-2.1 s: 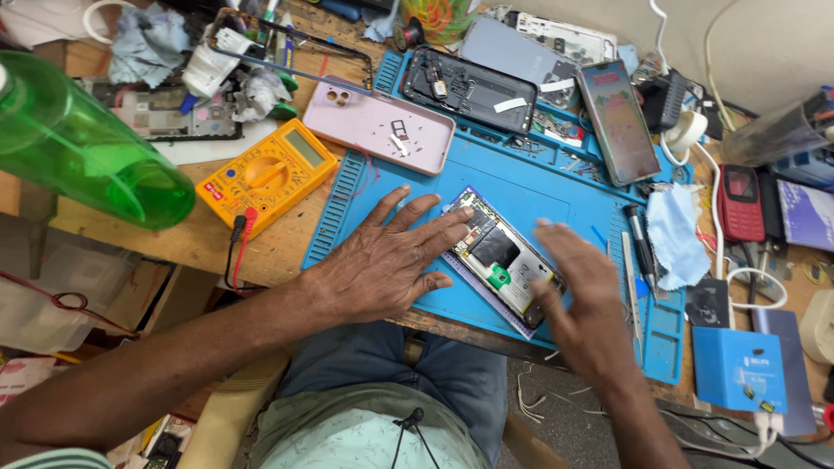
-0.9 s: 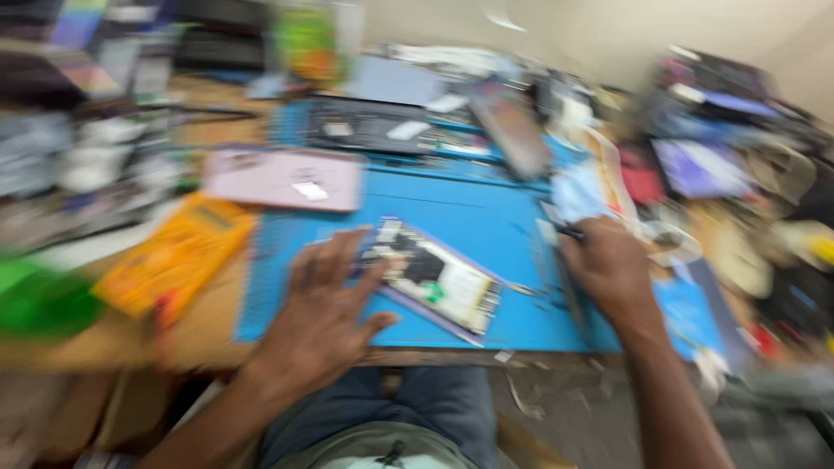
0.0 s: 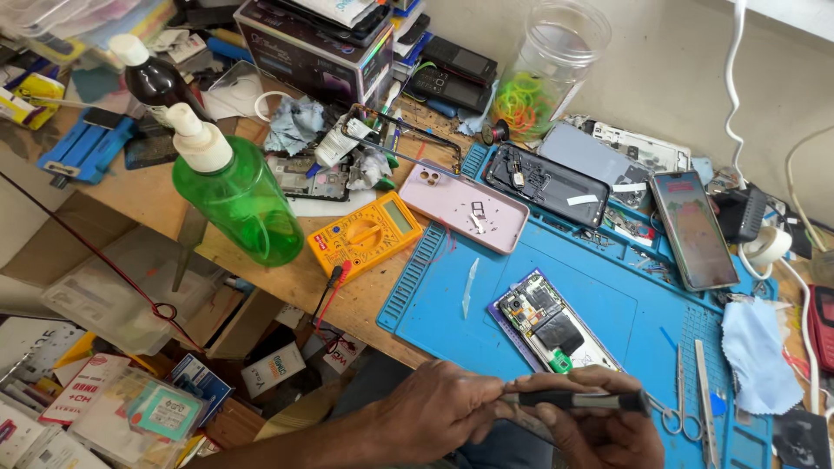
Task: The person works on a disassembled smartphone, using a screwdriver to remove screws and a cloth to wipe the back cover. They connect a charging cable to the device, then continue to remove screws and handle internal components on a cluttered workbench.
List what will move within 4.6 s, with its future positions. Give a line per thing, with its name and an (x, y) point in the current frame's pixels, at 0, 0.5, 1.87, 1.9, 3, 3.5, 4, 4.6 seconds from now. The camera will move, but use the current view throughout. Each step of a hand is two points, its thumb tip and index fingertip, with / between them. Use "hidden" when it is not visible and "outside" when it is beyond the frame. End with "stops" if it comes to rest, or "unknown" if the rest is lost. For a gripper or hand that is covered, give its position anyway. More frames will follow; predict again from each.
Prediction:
black and silver precision screwdriver: (576, 400) (562, 192) (526, 175) (524, 175) (522, 177) (588, 273) (597, 305) (591, 305)
left hand: (496, 410)/(486, 413) (468, 337)/(468, 308) (491, 352)/(500, 319) (492, 352)/(501, 318) (494, 349)/(501, 315) (508, 351)/(515, 303) (509, 363)/(516, 312) (505, 364)/(517, 313)
right hand: (556, 391)/(586, 367) (542, 204)/(562, 185) (513, 191)/(554, 139) (512, 192)/(552, 140) (512, 193)/(550, 141) (575, 281)/(636, 243) (582, 312)/(643, 280) (576, 314)/(635, 282)

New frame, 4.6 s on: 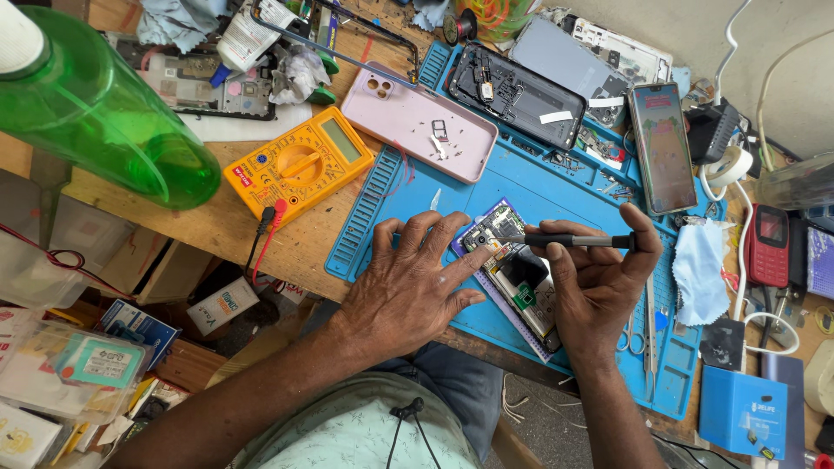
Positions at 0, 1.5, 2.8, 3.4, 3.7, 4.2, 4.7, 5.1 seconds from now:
black and silver precision screwdriver: (573, 240) (576, 239) (541, 221) (542, 222) (536, 226) (537, 225) (628, 312) (593, 335)
left hand: (476, 307)/(489, 251) (477, 308)/(490, 251) (480, 307)/(486, 256) (480, 309)/(490, 256) (480, 308)/(490, 256) (481, 308)/(490, 256) (476, 293)/(500, 238) (491, 311)/(506, 240)
right hand: (553, 247)/(622, 209) (558, 243)/(626, 206) (510, 232)/(540, 173) (515, 231)/(557, 181) (508, 242)/(526, 182) (515, 237)/(546, 188) (627, 296)/(639, 265) (533, 354)/(589, 306)

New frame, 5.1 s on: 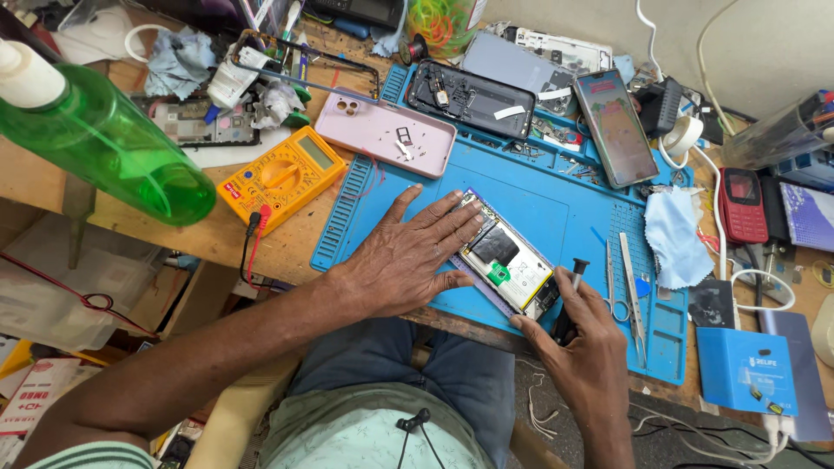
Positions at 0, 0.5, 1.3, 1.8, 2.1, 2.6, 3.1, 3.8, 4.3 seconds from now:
black and silver precision screwdriver: (571, 297) (570, 297) (572, 290) (571, 292) (571, 292) (570, 292) (569, 296) (617, 304) (582, 205)
left hand: (469, 282)/(476, 218) (484, 292)/(487, 217) (498, 319)/(511, 245) (476, 266)/(487, 220) (486, 277)/(515, 226) (467, 208)/(480, 190) (489, 270)/(498, 226) (420, 201)/(434, 154) (386, 121)/(395, 130)
right hand: (518, 323)/(564, 271) (516, 320)/(562, 266) (519, 320)/(563, 269) (517, 322)/(562, 268) (514, 321)/(561, 265) (515, 323)/(562, 269) (516, 324)/(562, 270) (590, 301)/(606, 258) (580, 228)/(578, 193)

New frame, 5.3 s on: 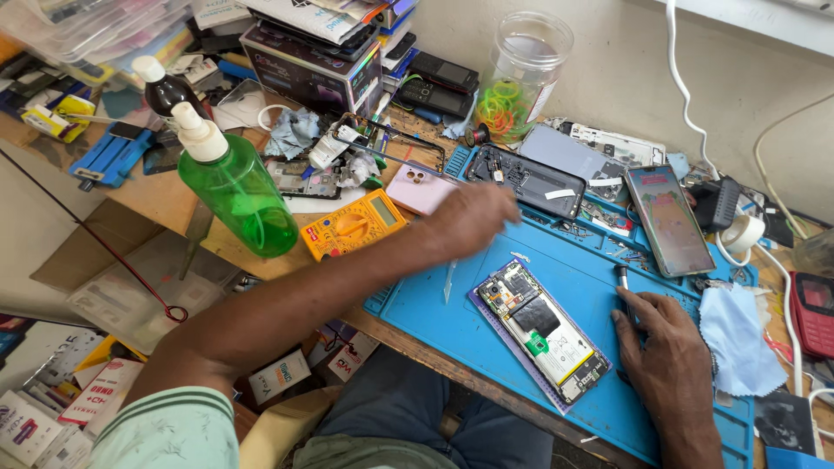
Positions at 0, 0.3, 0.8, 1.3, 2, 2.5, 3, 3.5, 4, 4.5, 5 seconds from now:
black and silver precision screwdriver: (625, 289) (623, 289) (625, 286) (625, 293) (625, 302) (625, 309) stops
opened smartphone with exposed battery: (541, 328) (541, 328) (541, 328) (541, 328) (541, 328) (541, 328) (541, 328) (541, 328) (540, 329) (540, 326) (560, 312)
thin black and blue phone frame: (394, 146) (394, 146) (390, 131) (434, 178) (541, 293) (571, 338) (565, 338) (542, 332) (542, 325) (538, 323) (572, 313)
left hand: (498, 217)/(505, 221) (456, 219)/(449, 201) (446, 178)/(441, 176) (432, 130)/(444, 134) (605, 318)/(613, 316) (506, 264)/(523, 253) (510, 285)/(527, 269) (493, 283)/(510, 260) (478, 295)/(486, 257) (463, 317)/(464, 272) (510, 335)/(501, 293)
right hand: (614, 316)/(619, 288) (612, 317)/(617, 288) (614, 320)/(620, 291) (618, 315)/(630, 289) (598, 362)/(614, 337) (625, 407)/(629, 388) (567, 408)/(646, 348) (549, 400)/(601, 332) (550, 390)/(592, 327) (552, 388)/(602, 324) (584, 375)/(618, 331)

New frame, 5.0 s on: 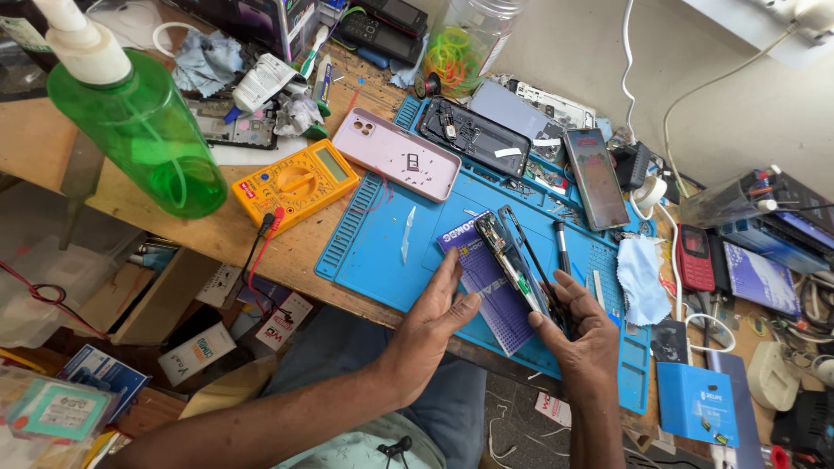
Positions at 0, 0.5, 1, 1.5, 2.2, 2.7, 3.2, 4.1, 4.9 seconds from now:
opened smartphone with exposed battery: (512, 264) (561, 266) (520, 273) (511, 276) (523, 299) (517, 303) (507, 290) (499, 291) (527, 298)
thin black and blue phone frame: (532, 264) (583, 261) (528, 266) (522, 271) (518, 291) (508, 296) (504, 289) (501, 290) (517, 289)
left hand: (475, 292)/(456, 250) (489, 290)/(467, 242) (476, 242)/(532, 241) (476, 249)/(525, 245) (480, 255)/(511, 247) (474, 227)/(504, 242) (459, 236)/(501, 243) (465, 238)/(492, 242) (497, 216)/(518, 241)
right hand: (530, 320)/(557, 277) (584, 315)/(586, 276) (507, 321)/(568, 279) (499, 328)/(561, 287) (550, 229)/(541, 229) (543, 241)/(542, 227) (480, 305)/(530, 244) (474, 312)/(531, 249) (564, 232)/(556, 222)

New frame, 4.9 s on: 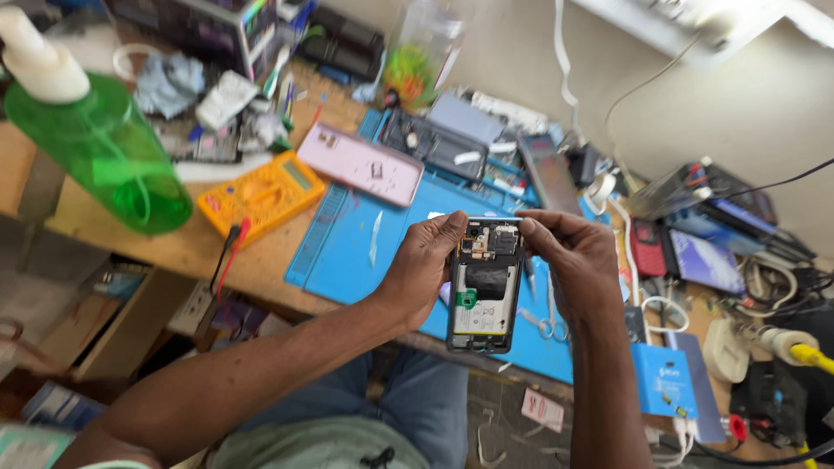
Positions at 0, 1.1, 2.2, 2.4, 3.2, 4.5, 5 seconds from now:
opened smartphone with exposed battery: (486, 284) (509, 243) (508, 237) (506, 231) (503, 211) (533, 256) (485, 256)
thin black and blue phone frame: (486, 284) (509, 243) (508, 237) (506, 231) (503, 211) (533, 253) (486, 253)
left hand: (461, 216)/(483, 239) (507, 220)/(520, 198) (504, 200)/(517, 189) (496, 195)/(511, 187) (473, 226)/(482, 226) (507, 253)/(514, 234) (460, 246)/(468, 223)
right hand: (525, 228)/(519, 220) (566, 222)/(565, 209) (565, 209)/(563, 195) (546, 222)/(545, 204) (521, 248)/(518, 239) (552, 274)/(568, 248) (505, 268)/(511, 249)

